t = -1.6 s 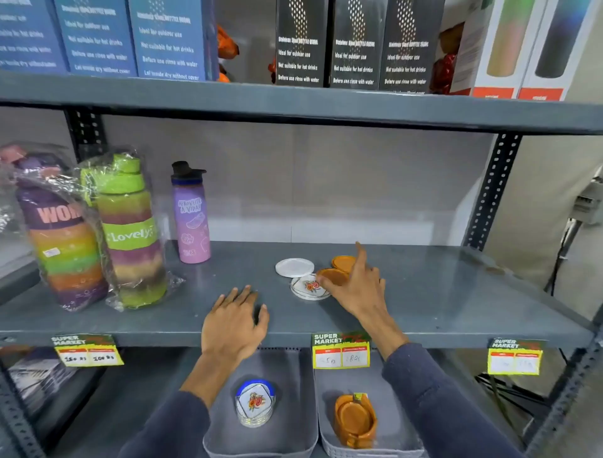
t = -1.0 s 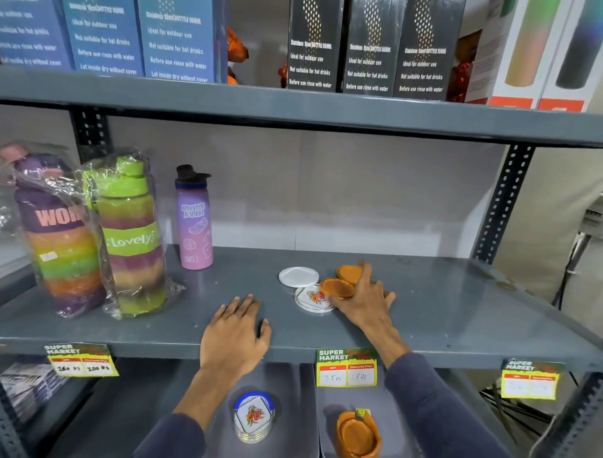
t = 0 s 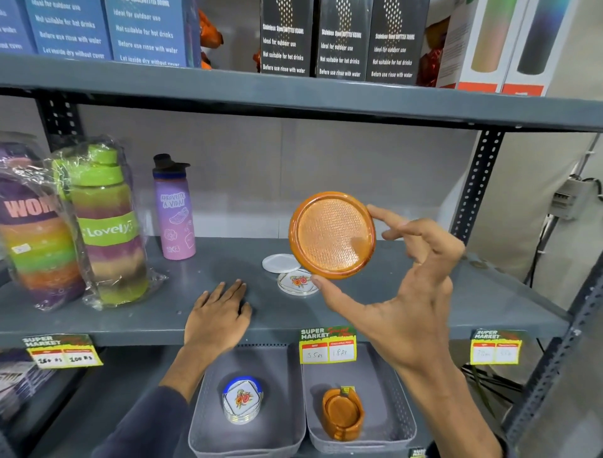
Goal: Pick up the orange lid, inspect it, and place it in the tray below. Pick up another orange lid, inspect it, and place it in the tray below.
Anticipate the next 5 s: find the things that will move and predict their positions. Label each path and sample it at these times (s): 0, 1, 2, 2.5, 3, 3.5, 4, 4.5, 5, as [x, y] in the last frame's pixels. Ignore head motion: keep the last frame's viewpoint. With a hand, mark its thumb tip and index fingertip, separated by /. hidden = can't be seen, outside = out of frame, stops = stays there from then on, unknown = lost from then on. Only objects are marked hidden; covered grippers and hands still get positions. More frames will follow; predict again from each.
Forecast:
orange round lid: [332, 235] [344, 412] [342, 406] stops
orange round lid: [334, 259] [334, 259] [334, 259] [334, 259] [334, 259] [334, 254] [329, 202] [350, 216] [345, 240]
right hand: [314, 285]/[393, 232] [334, 430]/[359, 397] [337, 419]/[356, 389] [359, 375]/[370, 361] [313, 262]/[341, 233] [317, 259]/[345, 234] [305, 239]/[364, 181] [384, 210]/[331, 209] [365, 240]/[323, 209]

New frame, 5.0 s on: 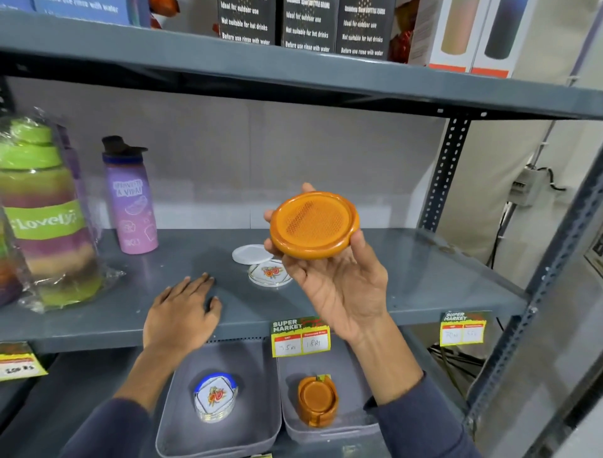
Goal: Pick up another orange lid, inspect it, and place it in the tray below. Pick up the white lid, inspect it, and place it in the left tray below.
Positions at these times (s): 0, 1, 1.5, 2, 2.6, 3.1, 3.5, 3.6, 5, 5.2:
orange round lid: [314, 225] [322, 394] [320, 394] [313, 396] stops
white lid with floral face: [252, 254] [252, 254] [252, 254] [252, 254] [252, 254] [252, 254] [248, 254] [249, 253] [282, 212] [275, 244]
right hand: [334, 224]/[291, 193] [314, 421]/[334, 386] [313, 416]/[331, 383] [325, 386]/[336, 372] [251, 280]/[286, 240] [251, 279]/[283, 245] [233, 262]/[260, 233] [234, 261]/[259, 233] [248, 243]/[287, 168] [249, 279]/[278, 206]

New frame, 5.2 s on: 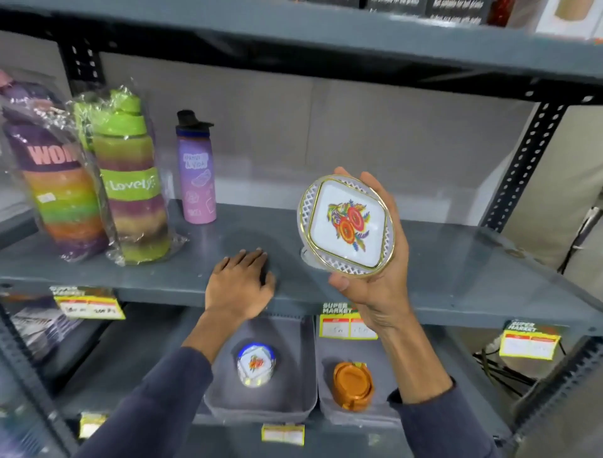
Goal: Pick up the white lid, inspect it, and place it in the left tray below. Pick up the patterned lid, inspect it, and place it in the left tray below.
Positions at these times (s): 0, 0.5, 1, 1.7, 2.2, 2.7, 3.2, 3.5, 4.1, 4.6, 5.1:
white lid with floral face: [346, 225] [265, 385] [253, 376] [251, 369] [252, 363] [253, 361] [253, 361] [253, 361] [253, 361] hidden hidden
white floral patterned lid: [310, 259] [310, 259] [310, 259] [310, 259] [310, 259] [310, 259] [317, 258] [320, 234] [345, 183] [269, 352] [249, 371]
right hand: [323, 256]/[349, 187] [249, 421]/[270, 359] [234, 393]/[260, 364] [240, 387]/[258, 358] [246, 376]/[262, 346] [292, 283]/[309, 261] [298, 261]/[334, 232] [294, 247]/[342, 206] [301, 228]/[398, 162] [249, 392]/[282, 336] [233, 384]/[250, 370]

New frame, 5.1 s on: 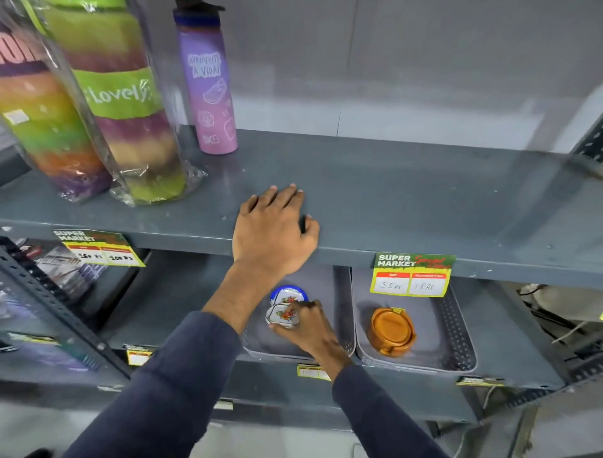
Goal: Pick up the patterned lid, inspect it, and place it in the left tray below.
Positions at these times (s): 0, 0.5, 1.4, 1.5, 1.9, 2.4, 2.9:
white floral patterned lid: [285, 314] [282, 309] [283, 301] [283, 301] [283, 302] [290, 300] [290, 300]
right hand: [269, 326]/[285, 311] [271, 327]/[285, 303] [275, 327]/[289, 278] [274, 329]/[287, 281] [278, 326]/[287, 286] [330, 298]/[348, 283] [378, 351]/[391, 313]

